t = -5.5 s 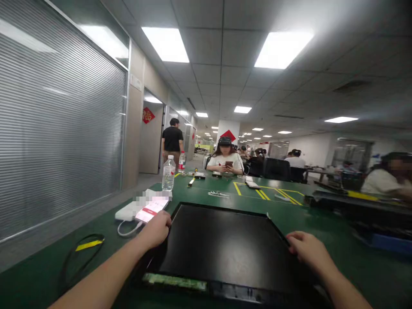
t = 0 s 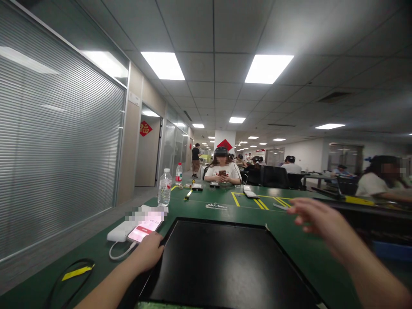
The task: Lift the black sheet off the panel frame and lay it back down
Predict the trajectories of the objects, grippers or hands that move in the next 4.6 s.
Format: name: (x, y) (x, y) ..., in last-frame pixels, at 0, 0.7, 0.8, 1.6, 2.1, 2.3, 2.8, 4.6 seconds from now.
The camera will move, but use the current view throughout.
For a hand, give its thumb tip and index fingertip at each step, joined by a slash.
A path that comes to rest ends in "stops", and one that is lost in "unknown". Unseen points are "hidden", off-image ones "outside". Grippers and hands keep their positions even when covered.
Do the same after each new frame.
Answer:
thin black sheet: (225, 262) (222, 261) (223, 259) (217, 253) (220, 251) (220, 251) (224, 250) (299, 230)
left hand: (163, 245)/(164, 248) (162, 242)/(166, 235) (162, 241)/(167, 234) (168, 241)/(173, 233) (175, 237)/(175, 235) (176, 236)/(176, 236) (176, 231)/(180, 222) (172, 241)/(175, 237)
right hand: (298, 209)/(293, 208) (282, 261)/(279, 259) (282, 260)/(279, 259) (281, 259)/(277, 257) (285, 256)/(280, 254) (285, 256)/(280, 254) (284, 252)/(285, 250) (325, 241)/(337, 251)

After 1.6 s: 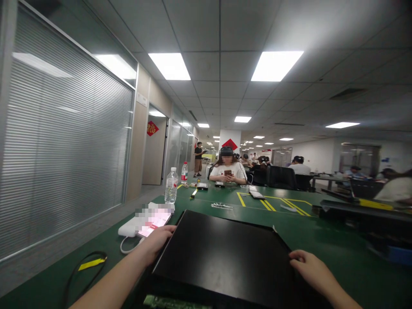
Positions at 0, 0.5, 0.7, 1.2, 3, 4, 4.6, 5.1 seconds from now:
thin black sheet: (229, 251) (231, 249) (232, 249) (235, 249) (314, 232) (323, 246) hidden hidden
left hand: (180, 236)/(185, 230) (188, 233)/(187, 232) (188, 232)/(188, 232) (190, 227)/(192, 218) (184, 237)/(186, 233) (184, 250)/(188, 244) (179, 245)/(183, 238) (175, 218)/(179, 221)
right hand: (294, 260)/(289, 259) (298, 258)/(292, 255) (299, 258)/(292, 255) (297, 253)/(297, 252) (343, 244)/(356, 255) (331, 262)/(343, 263) unknown

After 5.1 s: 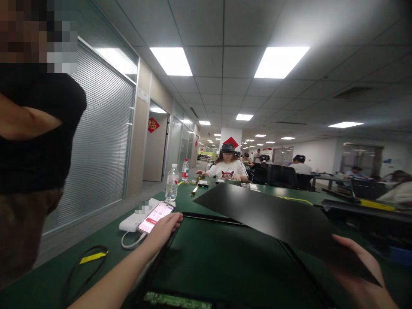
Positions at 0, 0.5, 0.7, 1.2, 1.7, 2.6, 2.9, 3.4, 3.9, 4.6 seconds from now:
thin black sheet: hidden (245, 230) (243, 226) (237, 236) (235, 240) (237, 243) (238, 247) stops
left hand: (180, 213)/(183, 216) (187, 221)/(190, 214) (184, 219)/(185, 209) (186, 225)/(186, 217) (186, 230)/(186, 221) (189, 230)/(187, 218) (190, 235)/(187, 224) stops

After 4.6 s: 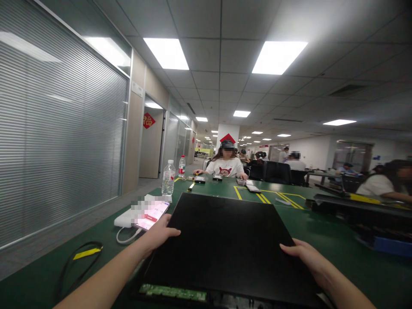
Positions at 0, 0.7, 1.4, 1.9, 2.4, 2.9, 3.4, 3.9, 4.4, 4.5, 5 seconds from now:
thin black sheet: (229, 239) (228, 240) (218, 238) (220, 239) (220, 240) (222, 242) (222, 243) (223, 244) stops
left hand: (180, 231)/(179, 219) (178, 231)/(177, 217) (171, 220)/(175, 216) (172, 219)/(174, 217) (174, 222)/(175, 218) (176, 225)/(175, 218) (178, 227)/(176, 220) (180, 228)/(176, 221) (181, 230)/(177, 221) (181, 231)/(177, 221) (181, 223)/(179, 221)
right hand: (279, 245)/(274, 239) (282, 241)/(273, 232) (280, 239)/(281, 228) (280, 238)/(281, 228) (282, 237)/(282, 232) (284, 237)/(283, 236) (285, 237)/(284, 238) (285, 238)/(283, 241) (286, 244)/(282, 243) (286, 244)/(282, 244) (289, 247)/(284, 244)

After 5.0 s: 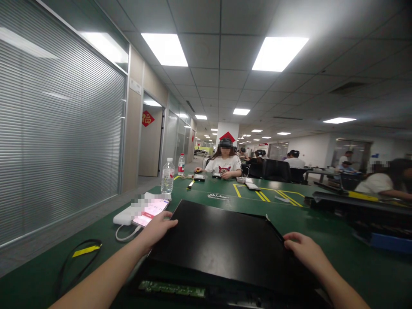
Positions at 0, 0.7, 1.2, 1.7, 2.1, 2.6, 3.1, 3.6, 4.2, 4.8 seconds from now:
left hand: (179, 219)/(178, 217) (175, 229)/(174, 229) (173, 232)/(174, 233) (172, 233)/(171, 234) (174, 232)/(177, 220) (174, 263)/(187, 231) (162, 282)/(190, 236) (174, 257)/(185, 232) (167, 234)/(175, 226) (165, 230)/(170, 215)

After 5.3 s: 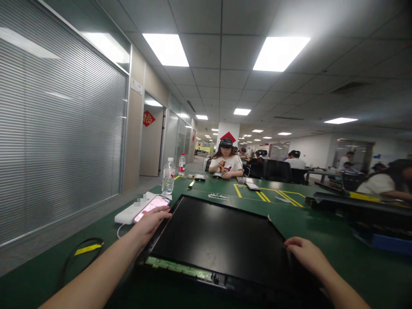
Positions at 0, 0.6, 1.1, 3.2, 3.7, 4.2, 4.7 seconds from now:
thin black sheet: (225, 237) (225, 237) (225, 239) hidden (315, 227) (314, 230) (313, 233)
black panel frame with green circuit board: (225, 241) (224, 243) (224, 245) (224, 252) stops
left hand: (174, 214)/(170, 207) (175, 214)/(171, 207) (177, 219)/(179, 212) (160, 195)/(172, 196) (179, 221)/(180, 216) (178, 230)/(180, 223) (177, 232)/(180, 225)

